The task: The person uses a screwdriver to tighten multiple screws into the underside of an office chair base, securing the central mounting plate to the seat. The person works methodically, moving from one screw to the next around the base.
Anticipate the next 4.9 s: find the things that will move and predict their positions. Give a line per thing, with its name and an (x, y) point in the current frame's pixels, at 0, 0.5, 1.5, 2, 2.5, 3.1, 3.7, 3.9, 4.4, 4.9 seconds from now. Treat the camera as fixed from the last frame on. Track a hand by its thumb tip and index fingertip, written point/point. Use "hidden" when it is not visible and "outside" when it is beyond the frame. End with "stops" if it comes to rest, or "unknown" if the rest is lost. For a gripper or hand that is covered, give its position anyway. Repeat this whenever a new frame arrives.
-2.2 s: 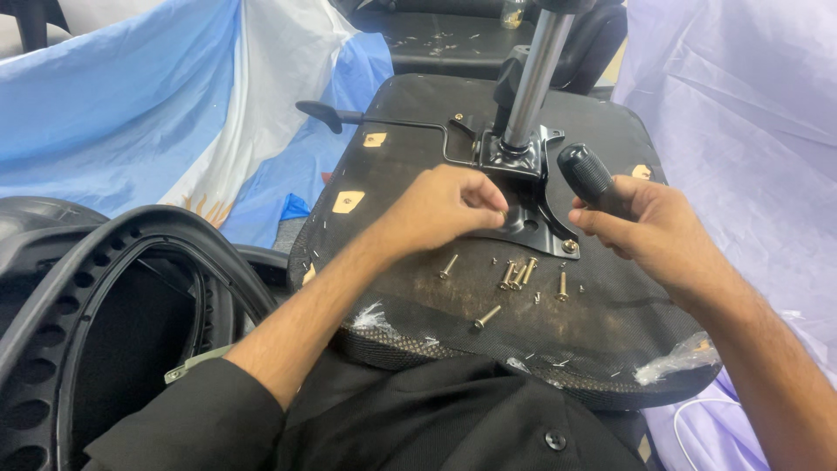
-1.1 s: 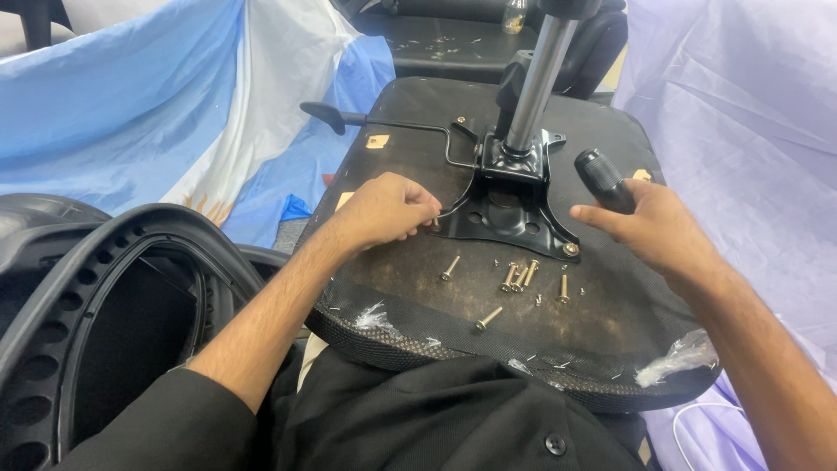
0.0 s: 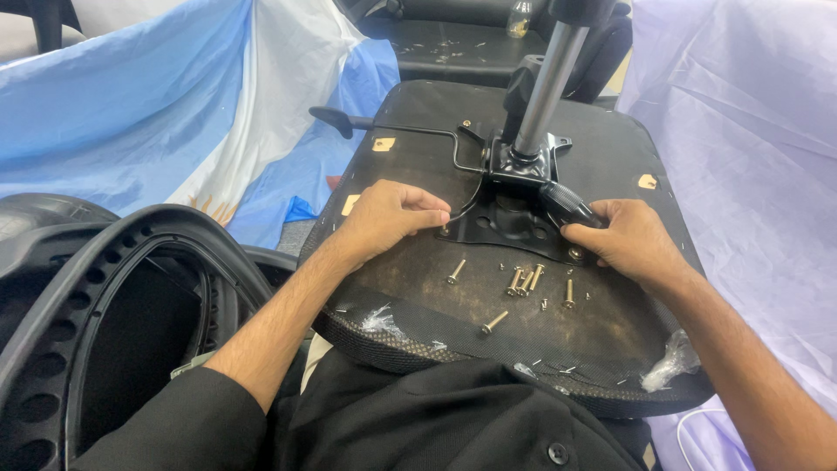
black-handled screwdriver: (585, 218) (584, 218) (521, 114) (487, 116) (477, 114) (476, 114) (483, 117) (481, 118) (480, 119) (470, 119)
right hand: (571, 233)/(572, 237) (567, 232)/(569, 239) (504, 112)/(509, 91) (466, 118)/(477, 97) (459, 117)/(473, 102) (460, 118)/(472, 91) (467, 118)/(475, 93) (464, 123)/(472, 100) (463, 140)/(465, 115) (443, 144)/(461, 133)

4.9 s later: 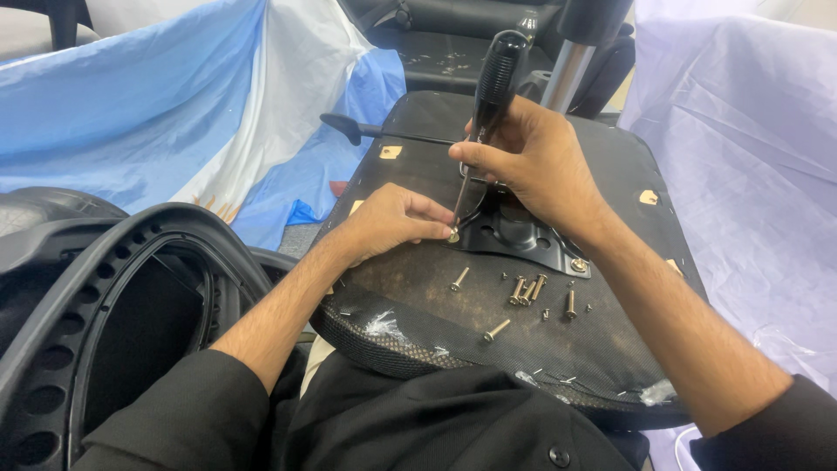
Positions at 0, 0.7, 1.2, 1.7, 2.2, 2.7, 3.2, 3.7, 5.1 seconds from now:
black-handled screwdriver: (483, 127) (473, 125) (477, 125) (474, 126) (489, 130) (491, 127) (485, 123) (465, 125) (472, 131)
left hand: (449, 233)/(451, 219) (446, 234)/(450, 222) (450, 236)/(446, 221) (447, 235)/(450, 220) (447, 239)/(445, 221) (449, 250)/(445, 219) (455, 225)/(452, 215) (455, 222)/(455, 215) (456, 216)/(454, 213)
right hand: (456, 151)/(473, 140) (464, 148)/(468, 134) (462, 143)/(457, 129) (459, 150)/(470, 143) (457, 148)/(460, 143) (467, 151)/(465, 143) (443, 149)/(463, 154) (462, 143)/(457, 131) (458, 158)/(471, 146)

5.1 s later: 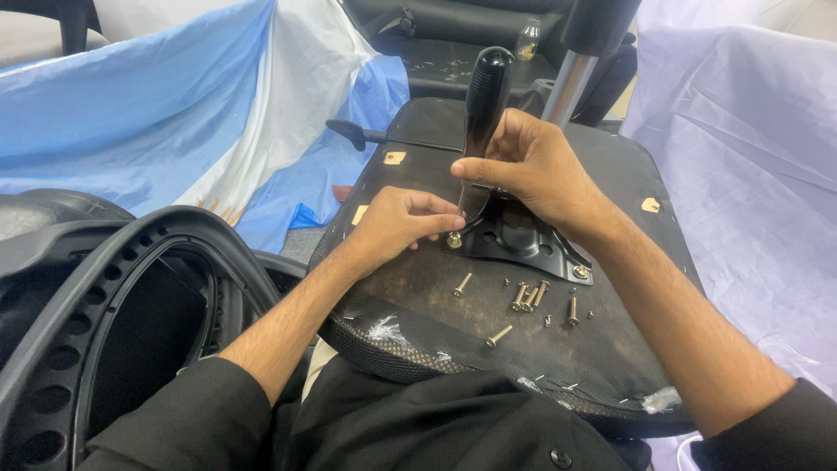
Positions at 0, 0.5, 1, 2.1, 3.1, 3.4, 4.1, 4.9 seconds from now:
left hand: (460, 224)/(457, 220) (457, 222)/(457, 221) (459, 223)/(458, 219) (459, 224)/(464, 220) (457, 225)/(463, 222) (457, 226)/(463, 222) (459, 248)/(444, 233) (455, 246)/(450, 227)
right hand: (463, 167)/(476, 155) (473, 159)/(457, 137) (465, 160)/(486, 153) (453, 166)/(476, 159) (465, 163)/(473, 152) (458, 163)/(484, 153) (470, 166)/(461, 151) (459, 172)/(467, 154)

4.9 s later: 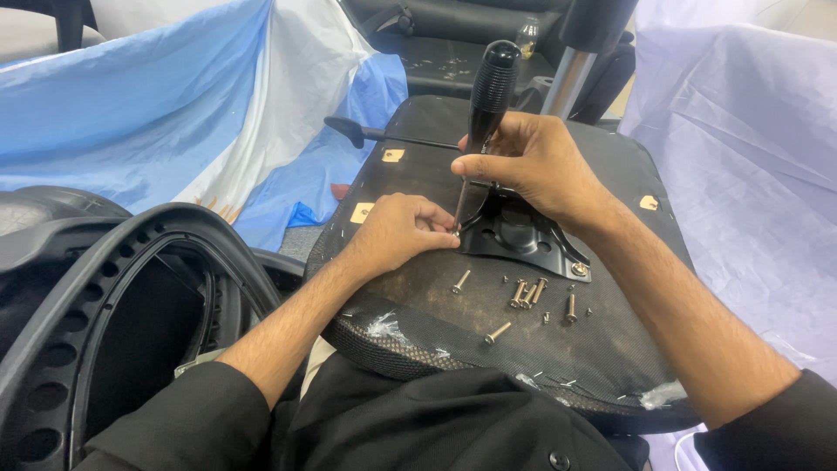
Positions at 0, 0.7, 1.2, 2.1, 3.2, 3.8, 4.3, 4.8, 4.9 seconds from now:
black-handled screwdriver: (480, 133) (500, 136) (572, 175) (576, 221) (576, 222) (579, 216) (524, 126) (494, 133) (493, 133)
right hand: (460, 168)/(468, 151) (494, 166)/(481, 141) (551, 199)/(561, 204) (565, 242)/(566, 246) (565, 242)/(569, 247) (565, 236)/(577, 232) (523, 132)/(518, 101) (486, 139)/(491, 116) (487, 138)/(491, 115)

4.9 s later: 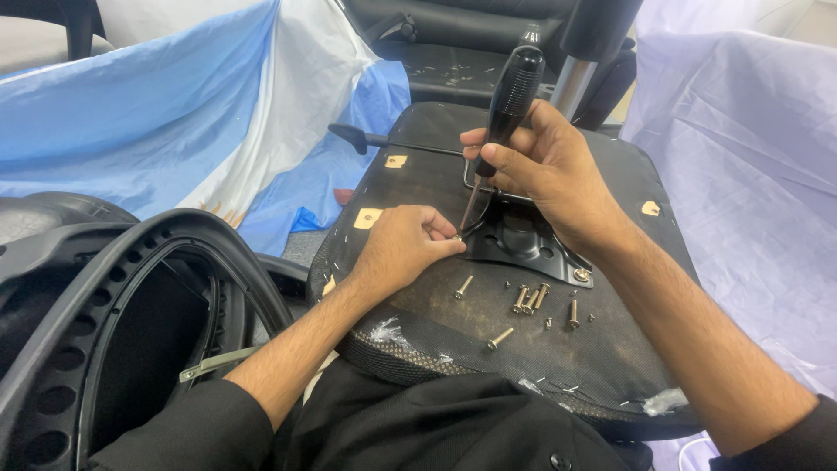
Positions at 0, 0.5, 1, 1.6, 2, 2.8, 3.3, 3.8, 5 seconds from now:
black-handled screwdriver: (496, 140) (493, 140) (478, 140) (470, 139) (472, 142) (483, 148) stops
left hand: (462, 248)/(447, 237) (462, 248)/(448, 239) (460, 250)/(445, 238) (462, 227)/(459, 218) (464, 227)/(464, 218) stops
right hand: (489, 145)/(493, 122) (489, 147)/(491, 122) (474, 159)/(466, 130) (455, 158)/(479, 146) (449, 168)/(456, 150) (465, 183)/(480, 166) (487, 162)/(466, 133) (473, 170)/(471, 153) (470, 177)/(474, 159)

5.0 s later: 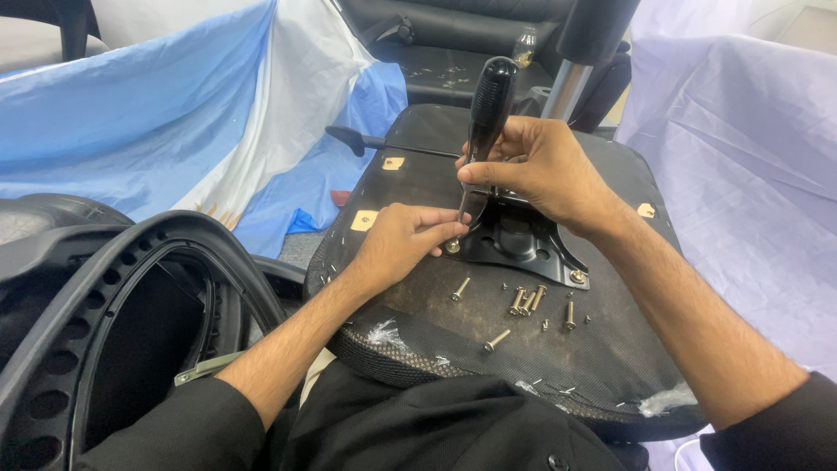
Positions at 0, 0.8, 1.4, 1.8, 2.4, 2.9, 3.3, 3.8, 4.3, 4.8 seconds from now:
right hand: (468, 176)/(472, 158) (479, 167)/(463, 143) (458, 173)/(483, 164) (472, 159)/(458, 141) (461, 173)/(482, 162) (478, 176)/(456, 146) (471, 178)/(459, 160) (464, 182)/(485, 165) (476, 171)/(464, 141) (471, 175)/(468, 157)

